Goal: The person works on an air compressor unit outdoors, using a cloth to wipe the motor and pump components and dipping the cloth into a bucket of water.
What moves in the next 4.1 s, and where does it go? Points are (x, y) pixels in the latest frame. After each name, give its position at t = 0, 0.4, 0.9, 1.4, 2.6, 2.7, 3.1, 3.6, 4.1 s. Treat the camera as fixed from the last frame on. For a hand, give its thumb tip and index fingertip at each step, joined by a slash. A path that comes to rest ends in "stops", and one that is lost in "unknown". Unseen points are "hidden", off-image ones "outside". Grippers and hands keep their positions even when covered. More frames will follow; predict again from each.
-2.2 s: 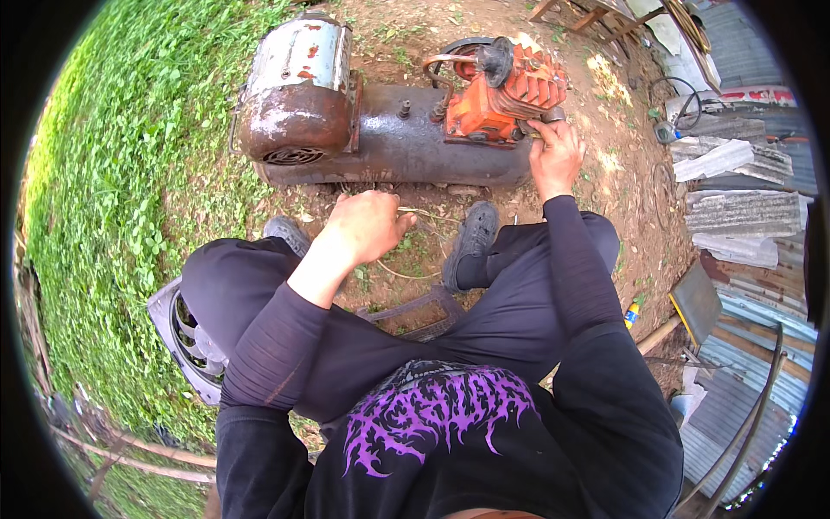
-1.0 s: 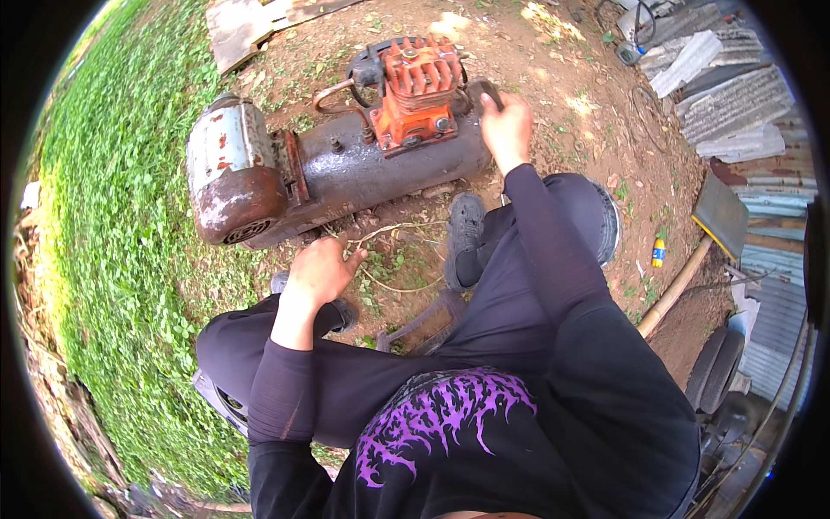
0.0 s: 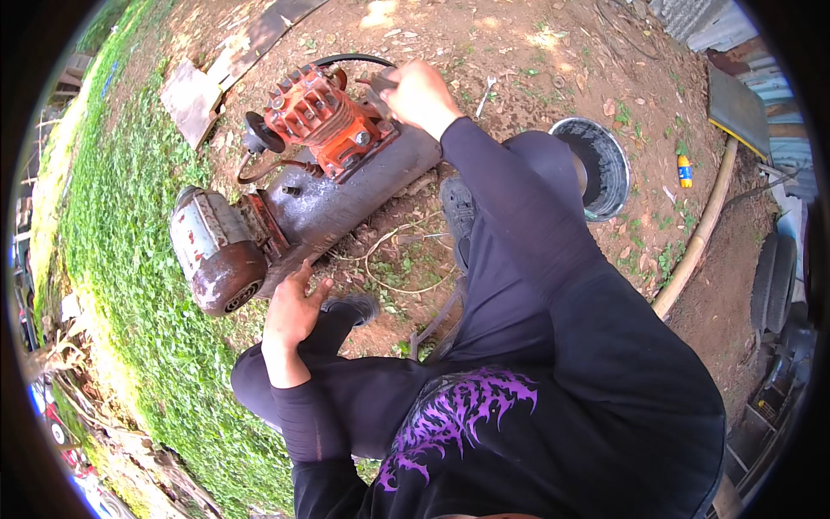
small brown cloth: (380, 86) (367, 112) (357, 104) (353, 86) (350, 89) (363, 108) (348, 88) (370, 118) (366, 113)
left hand: (330, 282)/(307, 264) (331, 286)/(308, 268) (343, 275)/(321, 253) (339, 284)/(317, 263) (343, 281)/(322, 261) (340, 284)/(321, 265) (344, 285)/(325, 264) (346, 278)/(325, 256) (345, 285)/(325, 264)
right hand: (379, 98)/(380, 94) (371, 115)/(368, 108) (362, 106)/(354, 101) (354, 98)/(350, 88) (357, 96)/(349, 89) (363, 118)/(360, 114) (359, 93)/(350, 85) (373, 122)/(373, 112) (374, 114)/(369, 107)

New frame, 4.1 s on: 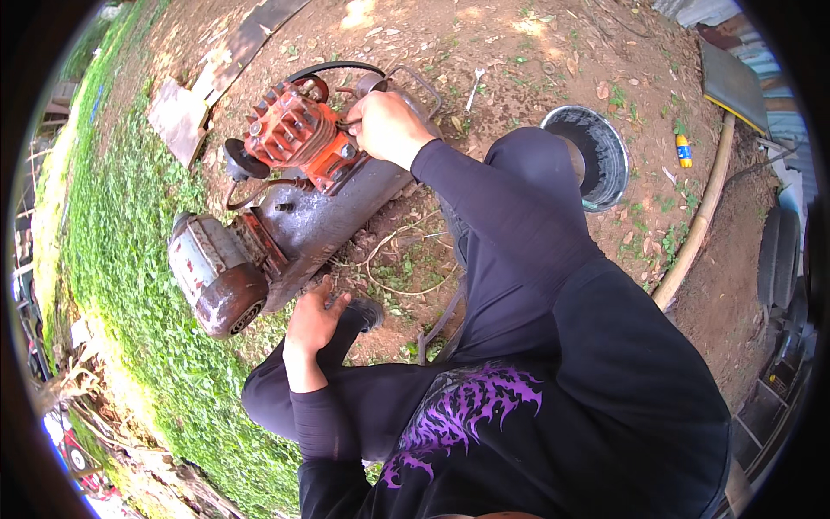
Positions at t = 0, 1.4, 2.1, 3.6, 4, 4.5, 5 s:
small brown cloth: (349, 125) (357, 128) (347, 136) (297, 145) (312, 161) (332, 182) (345, 174)
left hand: (346, 298)/(324, 279) (343, 297)/(322, 278) (349, 295)/(326, 274) (297, 146)/(304, 149) (312, 162)/(305, 156) (322, 189)/(320, 180) (349, 186)/(347, 174)
right hand: (357, 125)/(351, 117) (361, 135)/(358, 126) (350, 139)/(344, 132) (337, 71)/(329, 49) (343, 56)/(339, 30) (341, 57)/(337, 33) (349, 59)/(342, 35)

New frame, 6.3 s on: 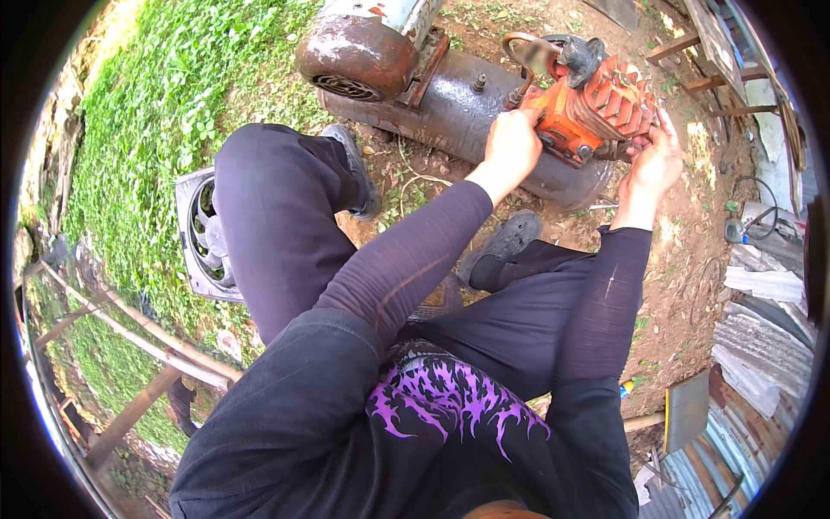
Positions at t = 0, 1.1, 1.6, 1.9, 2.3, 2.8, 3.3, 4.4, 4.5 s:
small brown cloth: (536, 114) (540, 102) (559, 98) (561, 102) (537, 94) (534, 103) (509, 134) (514, 127) (502, 119)
left hand: (530, 127)/(539, 117) (538, 104)/(541, 92) (552, 101)/(562, 95) (550, 107)/(562, 95) (533, 111)/(545, 93) (511, 125)/(536, 104) (489, 148)/(516, 132) (505, 133)/(507, 115) (493, 120)/(494, 104)
right hand: (651, 128)/(657, 110) (652, 131)/(664, 119) (654, 130)/(665, 118) (649, 124)/(661, 112) (652, 130)/(667, 121) (652, 133)/(664, 122) (661, 142)/(672, 130) stops

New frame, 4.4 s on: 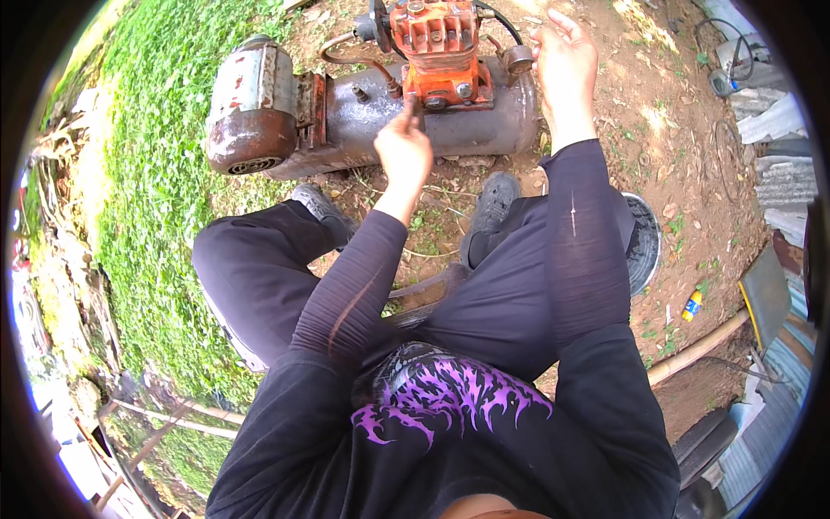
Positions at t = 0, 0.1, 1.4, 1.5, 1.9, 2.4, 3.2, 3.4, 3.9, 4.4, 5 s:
small brown cloth: (414, 110) (399, 111) (437, 93) (420, 93) (420, 95) (418, 85) (449, 94) (565, 67) (596, 249) (588, 248) (639, 70)
left hand: (408, 120)/(403, 104) (391, 117)/(385, 102) (411, 93)/(415, 82) (398, 98)/(406, 83) (392, 91)/(403, 87) (423, 98)/(416, 71) (435, 105)/(441, 85) (495, 87)/(495, 58) (326, 184)/(330, 169) (357, 129)/(362, 98) outside
right hand: (537, 33)/(547, 15) (534, 28)/(544, 8) (533, 31)/(543, 13) (538, 35)/(549, 17) (537, 34)/(549, 18) (530, 31)/(540, 14) (455, 90)/(467, 75) (584, 68)/(578, 57) (614, 235)/(612, 240) (585, 242)/(583, 241) (653, 63)/(647, 49)

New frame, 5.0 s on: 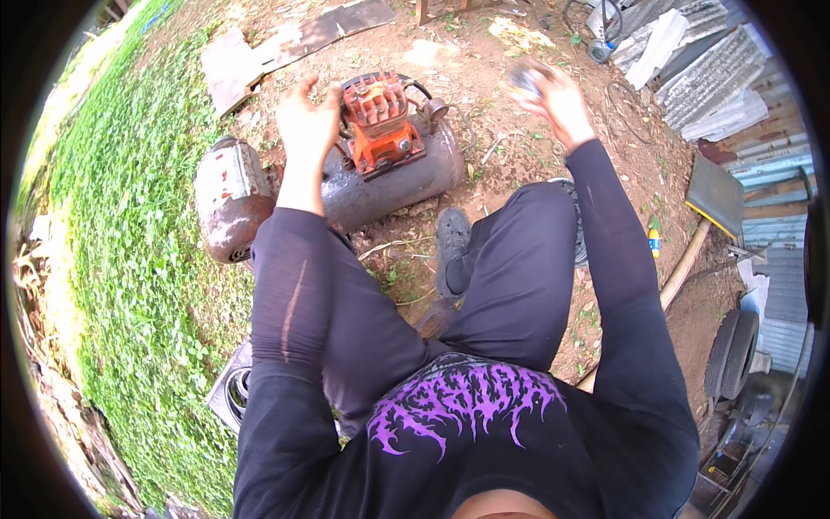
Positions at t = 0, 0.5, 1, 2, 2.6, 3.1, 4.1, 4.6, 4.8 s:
small brown cloth: (524, 82) (440, 92) (409, 125) (423, 147) (413, 136) stops
left hand: (335, 87)/(313, 79) (349, 102)/(339, 90) (363, 71)/(353, 59) (372, 69)/(360, 66) (363, 59)/(357, 57) (363, 60)/(356, 59) (361, 53)/(357, 55) (358, 55)/(352, 59) (356, 56)/(350, 58)
right hand: (532, 72)/(525, 63) (446, 95)/(450, 89) (419, 134)/(415, 131) (431, 161)/(425, 152) (413, 138)/(413, 150) (413, 137)/(412, 144) (411, 142)/(405, 141) (410, 136)/(401, 129) (413, 139)/(408, 136)

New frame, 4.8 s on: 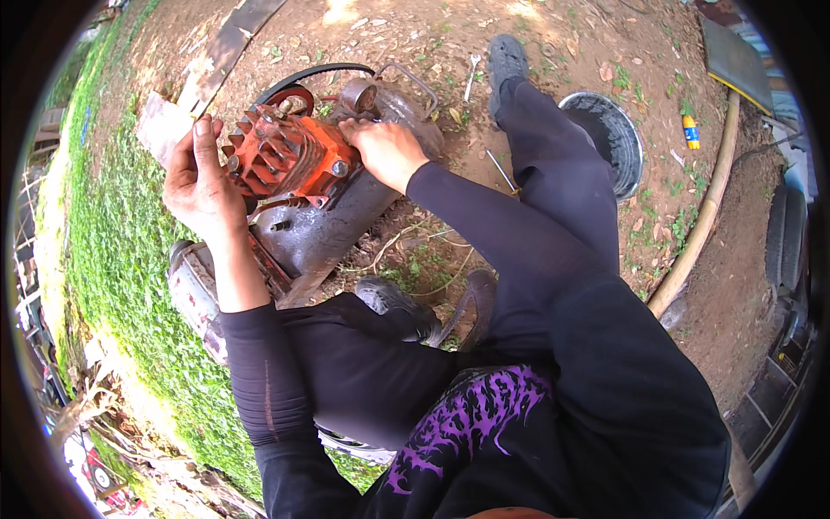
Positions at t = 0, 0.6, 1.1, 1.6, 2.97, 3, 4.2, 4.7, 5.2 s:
small brown cloth: (348, 128) (342, 120) (355, 120) (397, 139) (355, 128) (356, 127) (328, 140) (320, 136) (311, 121)
left hand: (202, 124)/(207, 120) (198, 122)/(207, 120) (200, 124)/(205, 120) (209, 120)/(212, 119) (212, 121)/(215, 119) (211, 121)/(214, 119) (192, 135)/(199, 127) (185, 139)/(194, 129) (183, 138)/(193, 127)
right hand: (354, 136)/(349, 131) (344, 123)/(345, 122) (360, 134)/(364, 139) (406, 141)/(407, 124) (373, 128)/(370, 129) (369, 128)/(370, 131) (349, 153)/(330, 147) (334, 152)/(340, 152) (327, 136)/(327, 140)

